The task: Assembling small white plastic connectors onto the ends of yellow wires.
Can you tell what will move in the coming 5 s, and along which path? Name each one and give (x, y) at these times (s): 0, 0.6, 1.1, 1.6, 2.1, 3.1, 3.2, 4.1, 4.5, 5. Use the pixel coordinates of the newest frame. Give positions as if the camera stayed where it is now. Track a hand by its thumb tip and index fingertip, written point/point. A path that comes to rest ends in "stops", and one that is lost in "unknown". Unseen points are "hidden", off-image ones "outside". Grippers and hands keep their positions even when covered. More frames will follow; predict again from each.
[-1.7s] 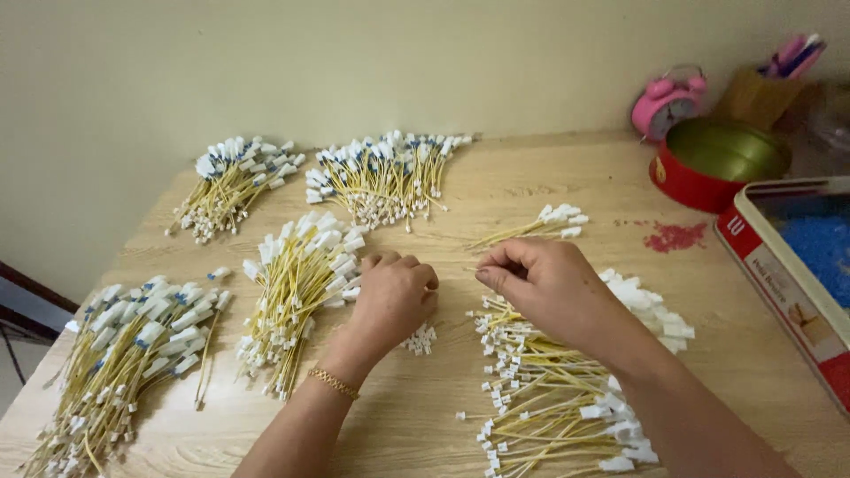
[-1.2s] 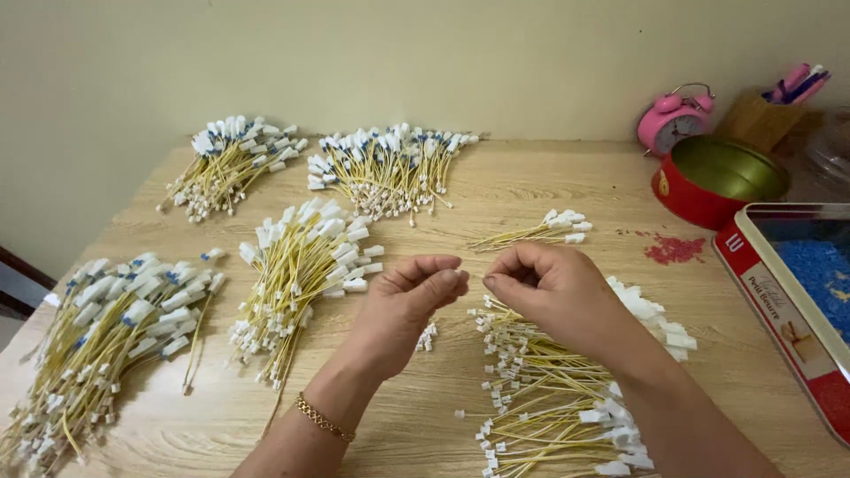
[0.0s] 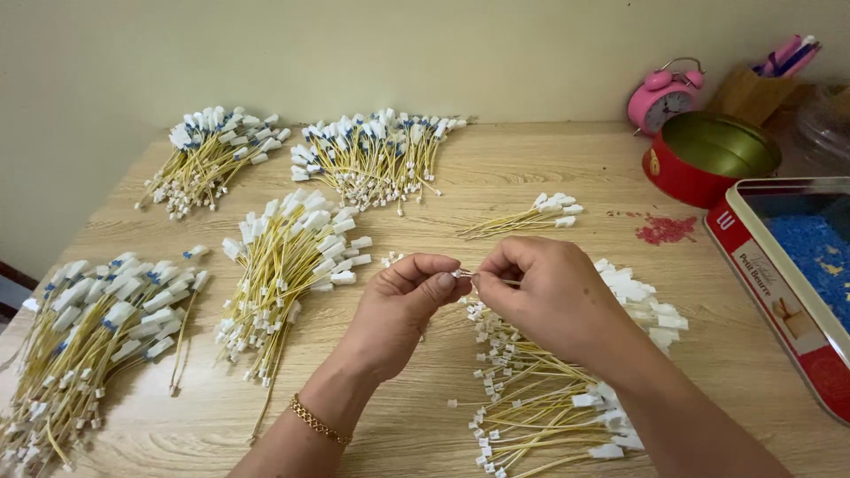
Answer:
yellow wire with white plug: (509, 281) (509, 282) (506, 279) (493, 278) (482, 278) (455, 268) (456, 271) (495, 271) (528, 262) (564, 253)
right hand: (484, 287)/(487, 295) (483, 286)/(487, 298) (484, 286)/(489, 293) (488, 284)/(485, 302) (476, 287)/(480, 296) (463, 267)/(463, 268) (461, 271)/(460, 270) (482, 274)/(477, 283) (578, 250)/(571, 256) (571, 228)/(570, 224)

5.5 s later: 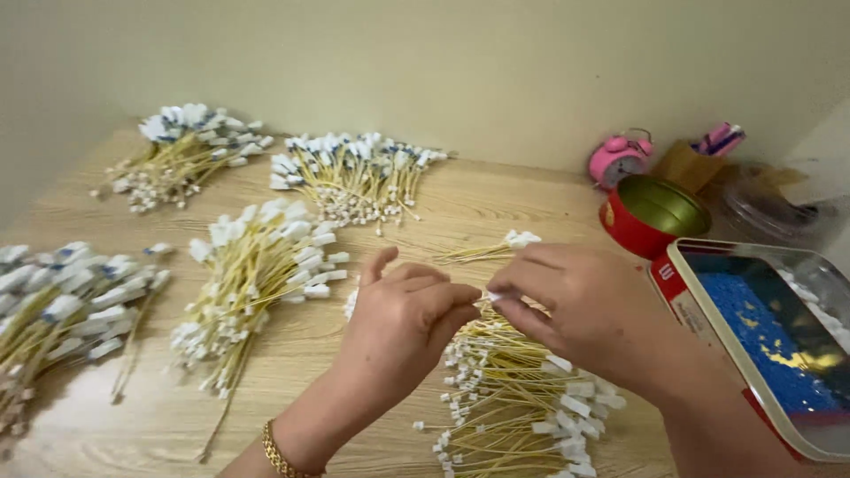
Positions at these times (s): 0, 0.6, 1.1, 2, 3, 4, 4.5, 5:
yellow wire with white plug: (483, 297) (432, 288) (429, 297) (430, 298) (453, 286) (442, 289) (440, 288) (471, 302)
left hand: (472, 309)/(475, 307) (418, 305)/(421, 314) (423, 304)/(429, 302) (418, 296)/(419, 299) (399, 289)/(393, 290) (426, 292)/(431, 292) (417, 289)/(423, 286) (414, 287)/(422, 287)
right hand: (503, 307)/(501, 292) (457, 292)/(453, 270) (436, 302)/(431, 305) (451, 304)/(438, 303) (464, 297)/(463, 304) (453, 290)/(446, 301) (449, 292)/(445, 302) (446, 302)/(443, 308)

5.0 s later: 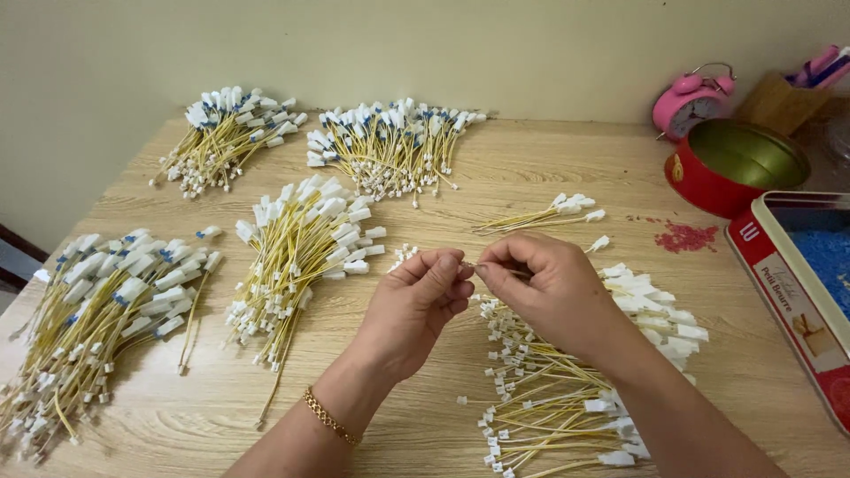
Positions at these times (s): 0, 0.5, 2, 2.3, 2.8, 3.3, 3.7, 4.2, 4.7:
yellow wire with white plug: hidden hidden hidden hidden hidden (539, 224) (537, 227) (576, 237) (498, 263)
left hand: (449, 257)/(459, 256) (448, 259)/(461, 256) (459, 265)/(466, 262) (466, 269)/(471, 266) (465, 272)/(470, 268) (517, 280)/(521, 275) (501, 279)/(507, 272) (575, 253)/(578, 248) (488, 267)/(493, 273)
right hand: (483, 273)/(481, 279) (486, 279)/(489, 285) (496, 281)/(499, 294) (494, 280)/(502, 292) (491, 285)/(493, 293) (600, 224)/(597, 224) (600, 225)/(597, 216) (610, 243)/(600, 232) (509, 260)/(497, 249)

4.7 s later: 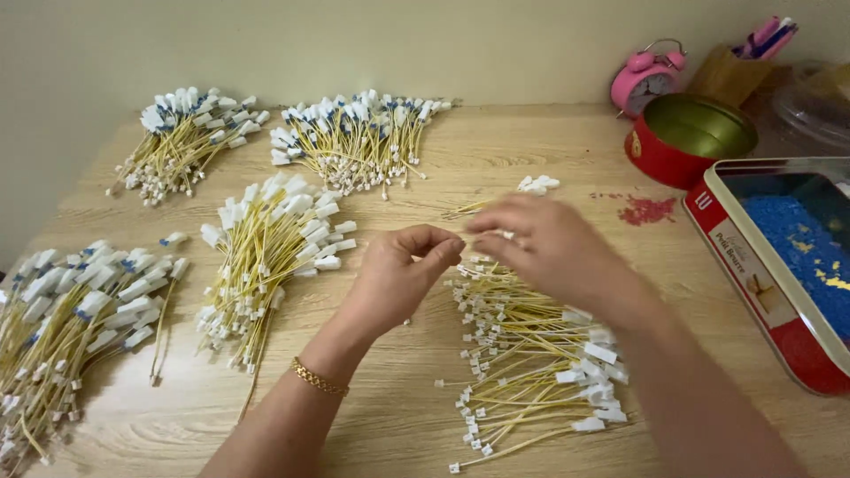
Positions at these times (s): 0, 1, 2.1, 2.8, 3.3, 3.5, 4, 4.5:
yellow wire with white plug: (467, 244) (455, 242) (458, 232) (454, 248) (485, 252) stops
small white connector: hidden hidden hidden (435, 238) (442, 247) (444, 249) stops
left hand: (457, 249)/(463, 254) (442, 241)/(444, 236) (401, 247)/(395, 244) (431, 245)/(430, 231) (441, 254)/(439, 235) (441, 256)/(442, 240) stops
right hand: (476, 240)/(466, 231) (466, 249)/(465, 257) (469, 246)/(470, 252) (466, 259)/(471, 269) stops

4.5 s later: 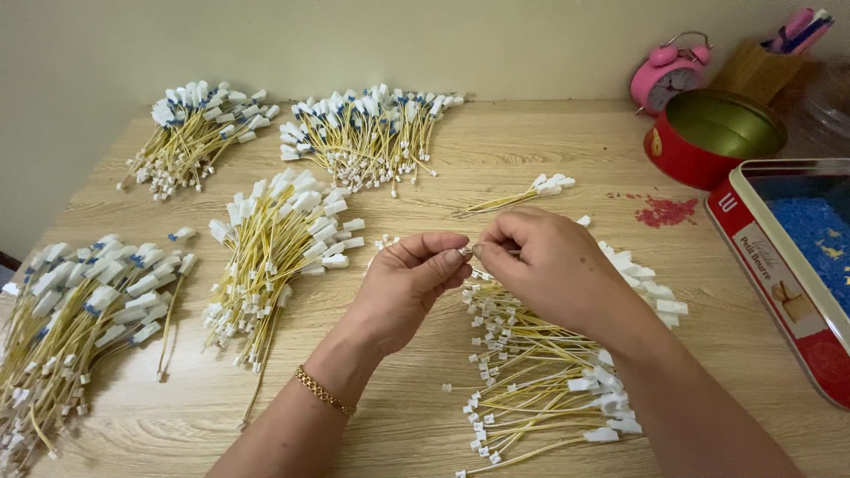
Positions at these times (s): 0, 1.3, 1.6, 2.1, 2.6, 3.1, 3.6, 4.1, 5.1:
yellow wire with white plug: hidden hidden hidden hidden hidden hidden (519, 199) (508, 195) (461, 264)
small white connector: (465, 251) (466, 254) (466, 250) (471, 248) (477, 247) (483, 247) hidden hidden hidden
left hand: (458, 254)/(463, 239) (462, 255)/(465, 244) (459, 255)/(462, 243) (466, 257)/(468, 244) (469, 256)/(472, 243) (474, 249)/(479, 236) (488, 278)/(497, 262) (461, 273)/(466, 257) (452, 269)/(457, 278)
right hand: (484, 254)/(491, 268) (483, 255)/(493, 270) (487, 255)/(495, 267) (483, 255)/(489, 266) (485, 264)/(499, 274) (507, 248)/(502, 263) (585, 185)/(588, 187) (550, 188)/(546, 181) (475, 264)/(463, 250)

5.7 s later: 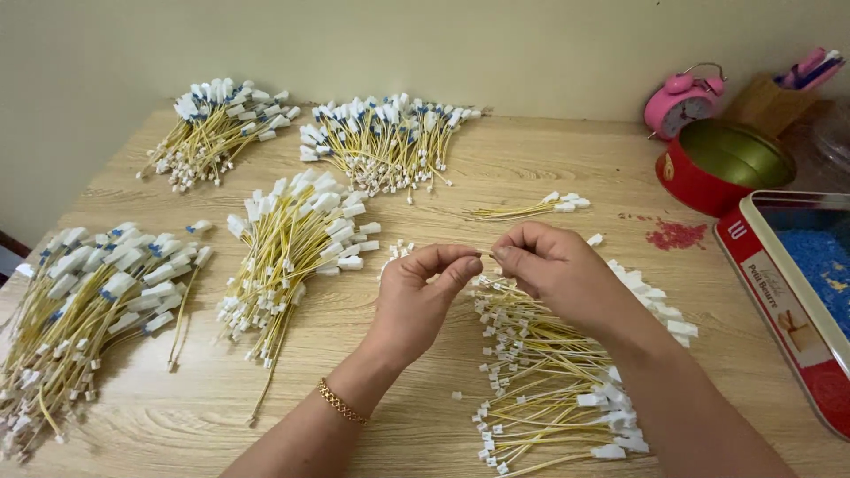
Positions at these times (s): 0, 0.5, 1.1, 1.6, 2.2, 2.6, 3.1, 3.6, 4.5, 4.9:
yellow wire with white plug: (487, 254) (482, 252) (482, 257) (485, 257) (509, 252) (502, 252) (510, 251) (532, 261) stops
left hand: (477, 265)/(478, 256) (471, 256)/(473, 250) (469, 258)/(467, 257) (461, 262)/(464, 257) (436, 271)/(433, 265) (414, 265)/(410, 270) (467, 244)/(471, 238) (464, 250)/(477, 243) stops
right hand: (502, 253)/(499, 263) (502, 259)/(495, 266) (501, 264)/(491, 264) (499, 258)/(494, 266) (520, 259)/(516, 268) (512, 260)/(512, 271) (515, 259)/(512, 270) (502, 263)/(505, 274) (503, 264)/(510, 272) (507, 268)/(508, 275)

